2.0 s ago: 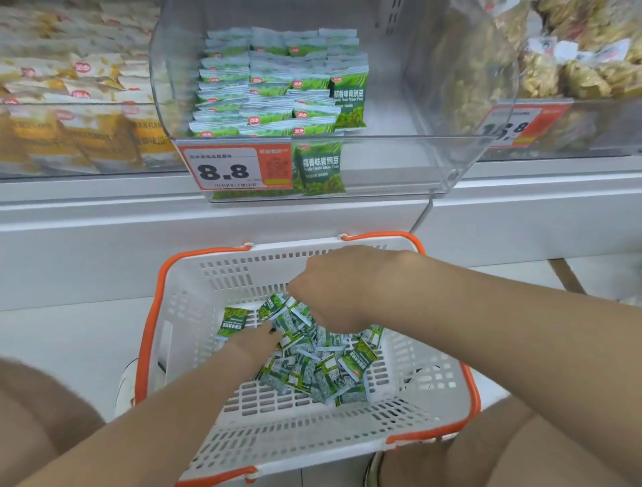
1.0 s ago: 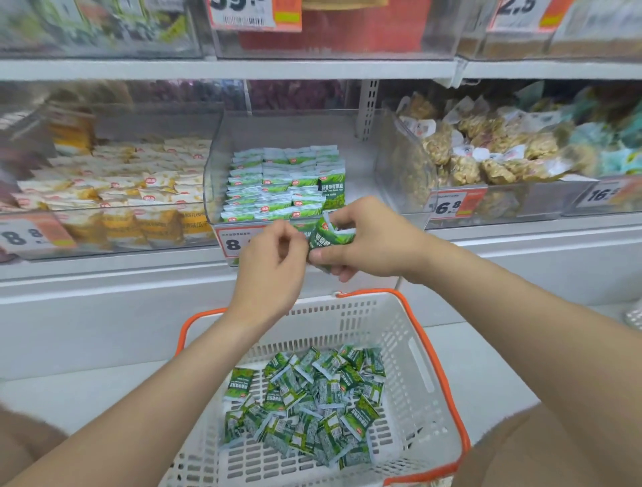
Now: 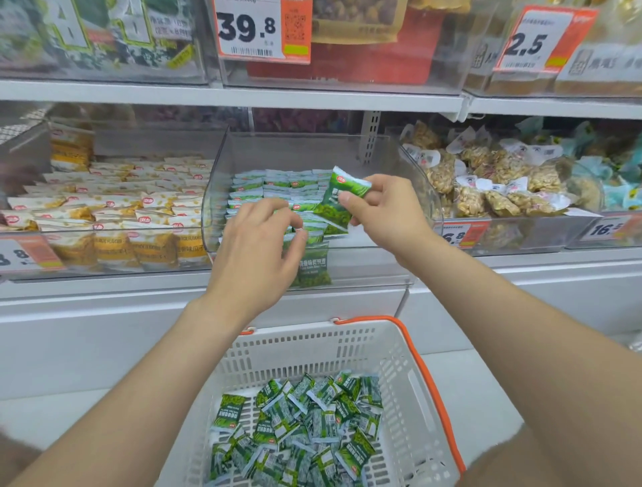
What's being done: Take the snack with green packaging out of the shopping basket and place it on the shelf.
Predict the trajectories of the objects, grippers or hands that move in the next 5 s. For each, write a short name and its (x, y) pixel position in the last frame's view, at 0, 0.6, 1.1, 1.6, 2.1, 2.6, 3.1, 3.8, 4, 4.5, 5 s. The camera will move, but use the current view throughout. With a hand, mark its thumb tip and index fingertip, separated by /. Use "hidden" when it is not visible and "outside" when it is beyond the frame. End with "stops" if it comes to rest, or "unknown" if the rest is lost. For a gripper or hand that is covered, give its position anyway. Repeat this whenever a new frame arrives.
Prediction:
green snack packet: (341, 199) (332, 218) (335, 226) (338, 235) (338, 235) (338, 235) (338, 235) (338, 235) (338, 235) (338, 235) hidden
green snack packet: (221, 460) (221, 460) (221, 460) (221, 460) (225, 466) (228, 471) (313, 371) (317, 284) (321, 273) (362, 195) (342, 231)
left hand: (301, 231)/(297, 229) (303, 234)/(290, 245) (302, 237)/(292, 235) (298, 375)/(279, 383) (225, 461)/(242, 452) (218, 469)/(221, 458) (310, 357)/(307, 365) (314, 296)/(324, 291) (315, 287)/(325, 277) (303, 234)/(306, 232) (317, 245)/(305, 251)
right hand: (341, 194)/(350, 196) (331, 219)/(348, 199) (337, 215)/(335, 217) (329, 382)/(333, 387) (319, 391)/(314, 397) (310, 382)/(301, 382) (331, 382)/(314, 347) (318, 281)/(317, 253) (320, 275)/(324, 250) (353, 195)/(365, 184) (335, 234)/(357, 227)

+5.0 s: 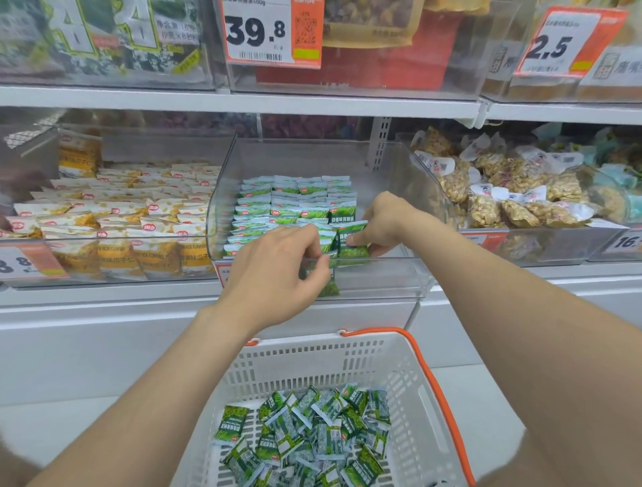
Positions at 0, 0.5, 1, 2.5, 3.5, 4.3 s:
green snack packet: hidden hidden hidden outside (337, 360) (354, 216)
left hand: (325, 256)/(313, 263) (325, 257)/(312, 262) (324, 258)/(313, 262) outside/(318, 481) (330, 355)/(339, 350) (302, 251)/(304, 248)
right hand: (344, 244)/(367, 236) (342, 244)/(362, 225) (333, 236)/(352, 208) (334, 415)/(326, 414) (343, 401)/(328, 340) (343, 215)/(346, 217)

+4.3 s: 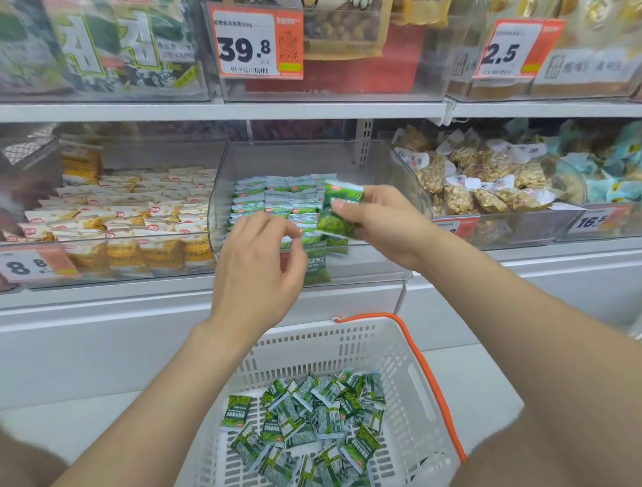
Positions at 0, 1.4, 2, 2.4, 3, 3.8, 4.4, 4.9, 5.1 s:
green snack packet: (339, 208) hidden (335, 235) (335, 235) (335, 235) hidden hidden hidden hidden
green snack packet: (237, 412) (237, 412) (239, 405) (240, 401) (273, 380) (317, 261) (334, 195) (334, 234) (333, 238)
left hand: (294, 240)/(296, 237) (284, 262)/(281, 248) (244, 398)/(240, 402) (240, 430)/(249, 406) (280, 388)/(267, 386) (300, 235)/(298, 267) (326, 222)/(305, 218) (316, 228)/(301, 247) (315, 228)/(299, 249)
right hand: (329, 207)/(332, 209) (328, 225)/(332, 233) (303, 381)/(301, 384) (308, 390)/(307, 397) (316, 382)/(310, 392) (309, 256)/(304, 231) (330, 190)/(333, 188) (334, 242)/(338, 228) (330, 243)/(361, 225)

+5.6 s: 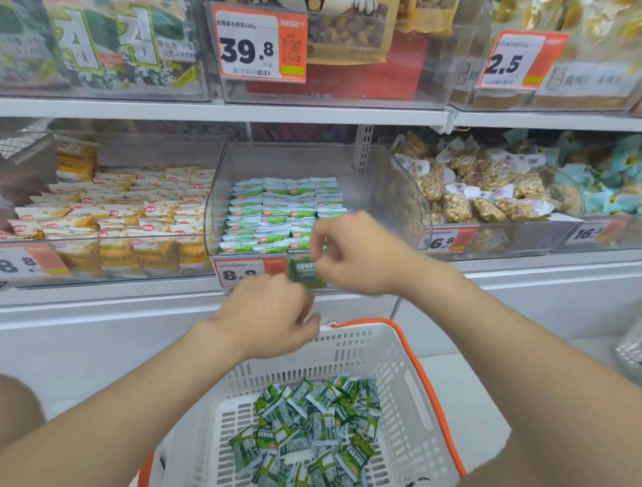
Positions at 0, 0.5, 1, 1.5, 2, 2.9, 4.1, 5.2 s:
green snack packet: (245, 449) (245, 444) (245, 441) (263, 459) (314, 344) (359, 216) (341, 258) (341, 258)
green snack packet: (269, 472) (269, 472) (269, 472) (269, 472) (269, 472) (269, 472) (269, 472) outside
left hand: (318, 315)/(292, 316) (240, 453)/(245, 451) (224, 477)/(236, 475) (248, 448)/(264, 451) (313, 345)/(322, 334) (307, 260)/(311, 247) (301, 417)/(291, 423) outside/(276, 464)
right hand: (326, 257)/(319, 259) (325, 406)/(319, 406) (322, 402)/(317, 404) (323, 399)/(318, 402) (315, 362)/(308, 333) (348, 219)/(359, 205) (346, 376)/(346, 378) (334, 389)/(335, 390)

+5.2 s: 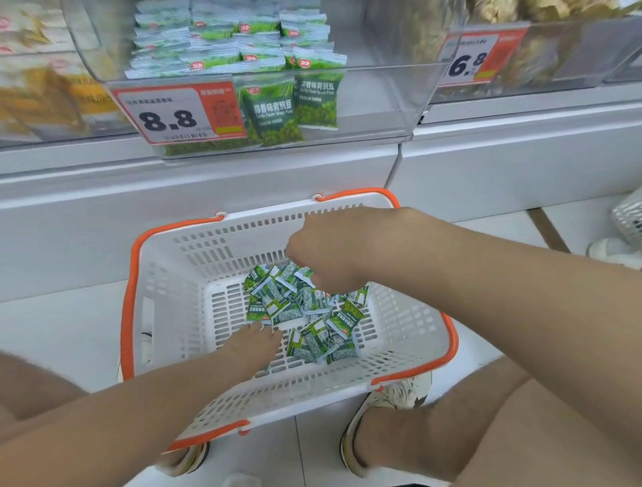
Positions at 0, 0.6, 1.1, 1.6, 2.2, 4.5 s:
green snack packet: (263, 363) (292, 234) (298, 140) (336, 12) (327, 91) (319, 105)
left hand: (250, 354)/(270, 331) (295, 225)/(313, 221) (292, 171)/(292, 138) (233, 31)/(252, 11) (281, 109)/(261, 78) (312, 333)/(323, 320)
right hand: (318, 263)/(319, 263) (313, 251)/(299, 207) (310, 143)/(309, 118) outside (322, 100)/(349, 54) (359, 299)/(357, 302)

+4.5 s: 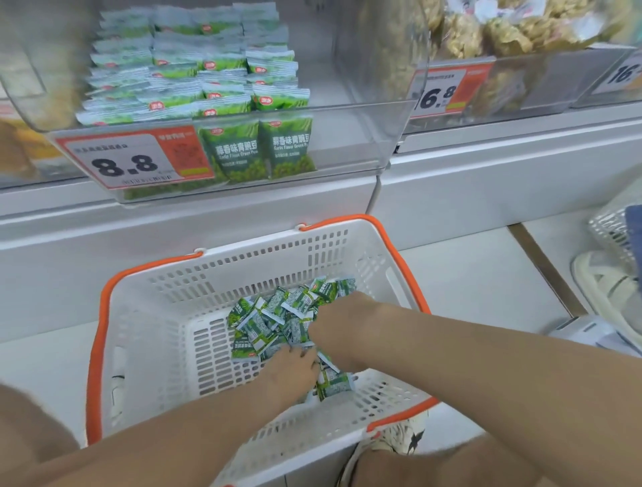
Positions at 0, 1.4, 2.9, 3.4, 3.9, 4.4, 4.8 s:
green snack packet: (313, 380) (279, 115) hidden (294, 24) stops
left hand: (298, 368)/(310, 353) (285, 139)/(279, 104) (276, 54)/(245, 19) (271, 49)/(240, 20) outside/(224, 16) (259, 287)/(246, 299) (235, 275)/(240, 285)
right hand: (343, 337)/(341, 341) (248, 79)/(290, 69) (310, 22)/(311, 6) (324, 30)/(325, 8) outside/(302, 16) (339, 275)/(336, 280) (299, 317)/(299, 290)

